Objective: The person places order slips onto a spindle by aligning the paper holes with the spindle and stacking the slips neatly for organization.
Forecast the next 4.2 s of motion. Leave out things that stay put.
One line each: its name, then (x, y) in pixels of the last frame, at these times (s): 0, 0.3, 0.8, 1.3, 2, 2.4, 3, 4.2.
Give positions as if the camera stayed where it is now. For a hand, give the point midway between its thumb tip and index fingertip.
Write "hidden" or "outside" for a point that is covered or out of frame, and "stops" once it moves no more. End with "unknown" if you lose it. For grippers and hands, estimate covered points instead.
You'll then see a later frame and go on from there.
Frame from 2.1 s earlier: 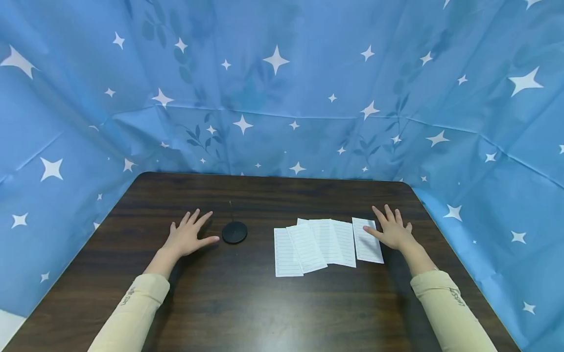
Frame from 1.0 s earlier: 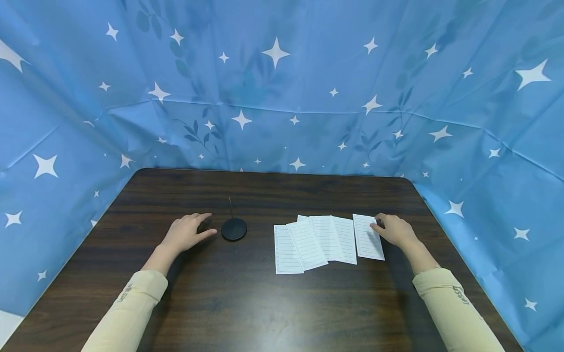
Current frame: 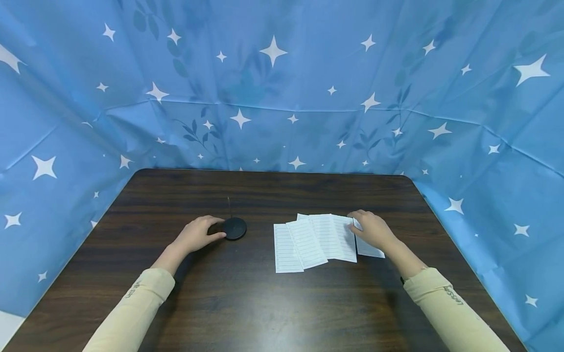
right hand: (353, 223) (340, 226) (322, 231) (311, 235) (305, 228) (305, 228) (309, 228) (310, 220)

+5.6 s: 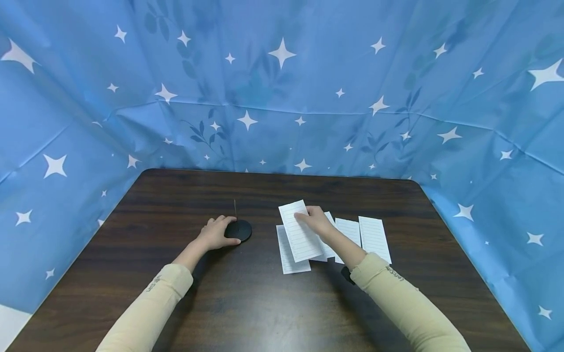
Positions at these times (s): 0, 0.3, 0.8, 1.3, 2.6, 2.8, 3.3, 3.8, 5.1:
white lined order slip: (300, 231) (294, 228) (282, 223) (267, 219) (250, 217) (251, 218) (249, 217) (257, 222) (253, 223)
left hand: (242, 229) (241, 229) (240, 227) (238, 219) (237, 199) (237, 198) (235, 198) (223, 204) (239, 205)
right hand: (300, 215) (294, 213) (281, 208) (268, 204) (250, 201) (251, 202) (249, 202) (258, 207) (260, 213)

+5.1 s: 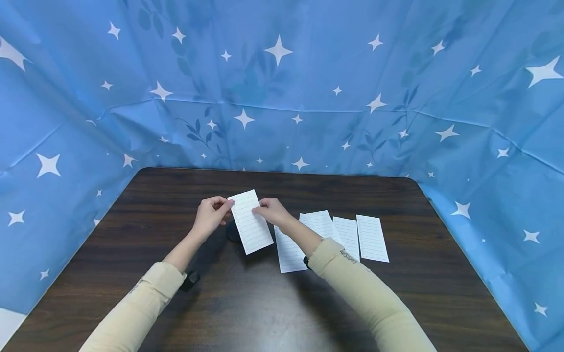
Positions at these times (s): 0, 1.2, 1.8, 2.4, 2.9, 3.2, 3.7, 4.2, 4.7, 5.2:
white lined order slip: (250, 222) (252, 232) (254, 239) (254, 242) stops
left hand: (236, 204) (236, 216) (237, 224) stops
right hand: (257, 212) (263, 222) (265, 230) (266, 234) (267, 234) (267, 232) (278, 228) (286, 232) (288, 237) (289, 248)

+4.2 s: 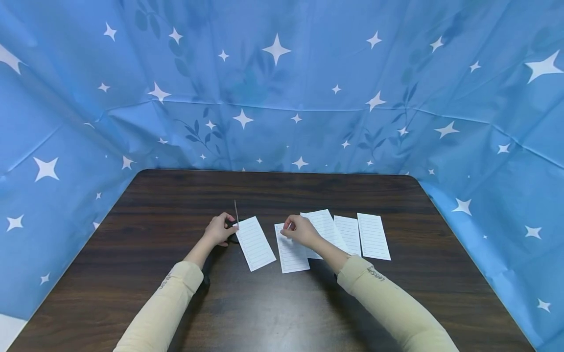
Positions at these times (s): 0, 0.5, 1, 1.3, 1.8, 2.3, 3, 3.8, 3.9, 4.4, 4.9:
white lined order slip: (292, 248) (292, 248) (292, 248) (291, 248) (291, 248) (290, 246) (290, 234) (287, 228) (285, 229) (283, 242) (284, 237)
right hand: (287, 232) (289, 237) (290, 248) (292, 249) (290, 249) (288, 246) (291, 232) (292, 220) (293, 221) (283, 231) (291, 223)

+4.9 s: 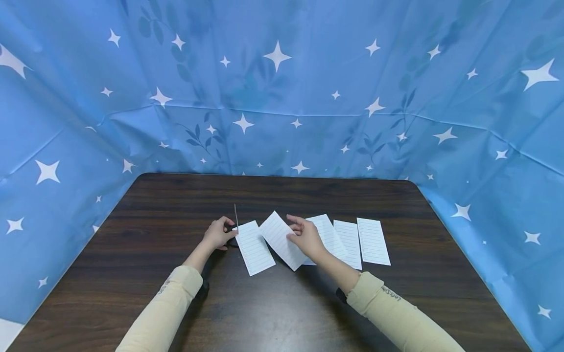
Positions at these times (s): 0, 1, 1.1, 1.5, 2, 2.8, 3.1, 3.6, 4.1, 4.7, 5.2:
white lined order slip: (284, 241) (281, 243) (280, 242) (274, 240) (271, 236) (264, 232) (259, 230) (254, 224) (251, 221) stops
left hand: (238, 229) (238, 230) (239, 230) (238, 228) (234, 228) (230, 224) (232, 217) (233, 207) (234, 201) stops
right hand: (291, 227) (288, 231) (288, 231) (283, 228) (279, 225) (271, 221) (268, 218) (265, 213) (260, 210) stops

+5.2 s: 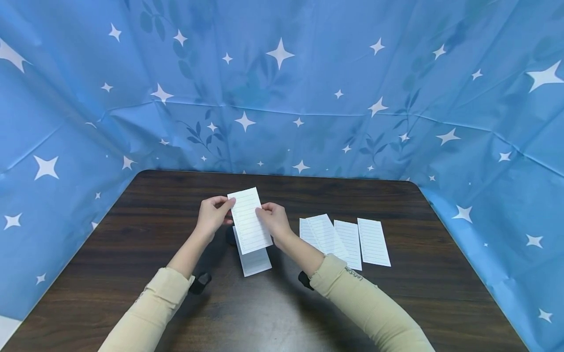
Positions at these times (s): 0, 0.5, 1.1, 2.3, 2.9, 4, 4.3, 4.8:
white lined order slip: (249, 220) (250, 222) (250, 223) (253, 233) (253, 238) (254, 246) stops
left hand: (238, 201) (238, 201) (236, 201) (238, 213) (237, 218) (239, 228) stops
right hand: (260, 210) (261, 212) (261, 212) (263, 224) (265, 229) (267, 238) (268, 241) (269, 243)

